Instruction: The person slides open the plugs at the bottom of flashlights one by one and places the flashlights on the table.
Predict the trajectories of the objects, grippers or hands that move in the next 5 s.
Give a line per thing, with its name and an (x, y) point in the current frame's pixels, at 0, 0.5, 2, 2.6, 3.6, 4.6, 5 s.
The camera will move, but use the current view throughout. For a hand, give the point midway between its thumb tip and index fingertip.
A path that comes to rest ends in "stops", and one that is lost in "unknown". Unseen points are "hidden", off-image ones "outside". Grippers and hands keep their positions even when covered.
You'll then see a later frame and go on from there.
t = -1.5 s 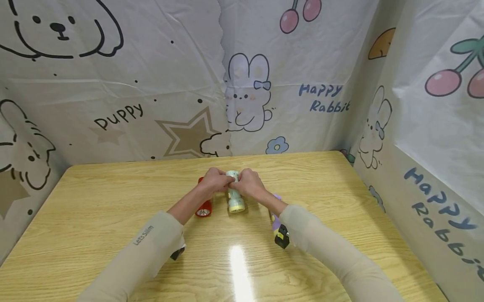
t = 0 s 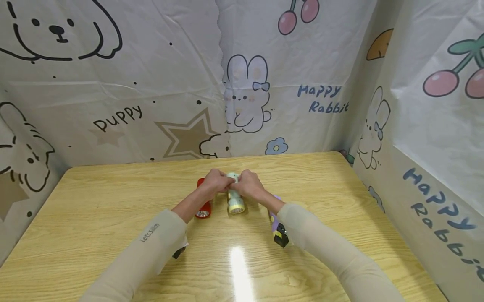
right hand: (231, 186) (230, 186) (231, 186) (230, 186) (232, 187) (239, 181) (244, 181)

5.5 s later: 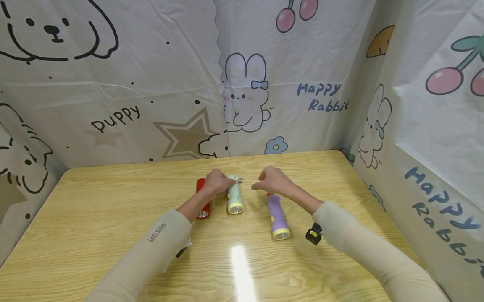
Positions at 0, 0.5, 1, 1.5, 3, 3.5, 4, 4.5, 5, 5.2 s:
purple flashlight: (278, 217) (278, 217) (278, 217) (278, 217) (278, 218) (278, 218) (280, 217) (281, 213) (282, 206) (282, 203)
right hand: (254, 185) (258, 188) (265, 188) (269, 196) (266, 206) (266, 207) (268, 205) (268, 202) (269, 196) (268, 194)

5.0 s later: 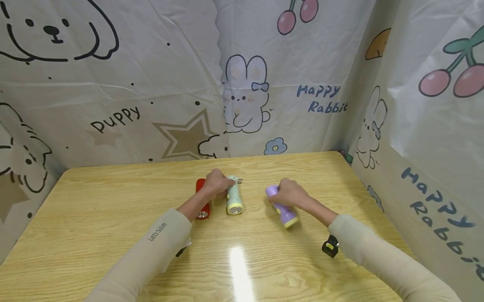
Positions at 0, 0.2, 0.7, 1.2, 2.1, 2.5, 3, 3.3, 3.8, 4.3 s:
purple flashlight: (282, 207) (282, 205) (282, 199) (281, 196) (276, 190) (274, 189) (273, 187) (272, 185) (268, 184) (266, 184)
left hand: (227, 185) (226, 184) (227, 185) (227, 185) (225, 183) (224, 179) (226, 168) (230, 166) (236, 166) (240, 167)
right hand: (268, 197) (268, 195) (268, 190) (267, 186) (263, 179) (261, 179) (261, 177) (260, 176) (256, 175) (255, 176)

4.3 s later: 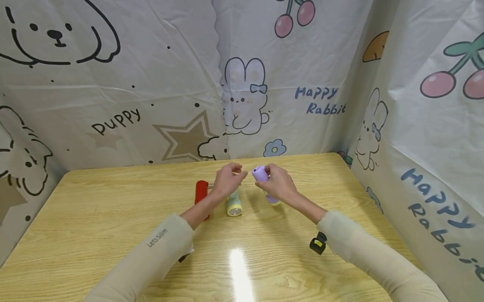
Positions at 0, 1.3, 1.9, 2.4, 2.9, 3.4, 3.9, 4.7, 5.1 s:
left hand: (240, 168) (244, 168) (250, 170) (253, 171) (253, 171) (252, 168) stops

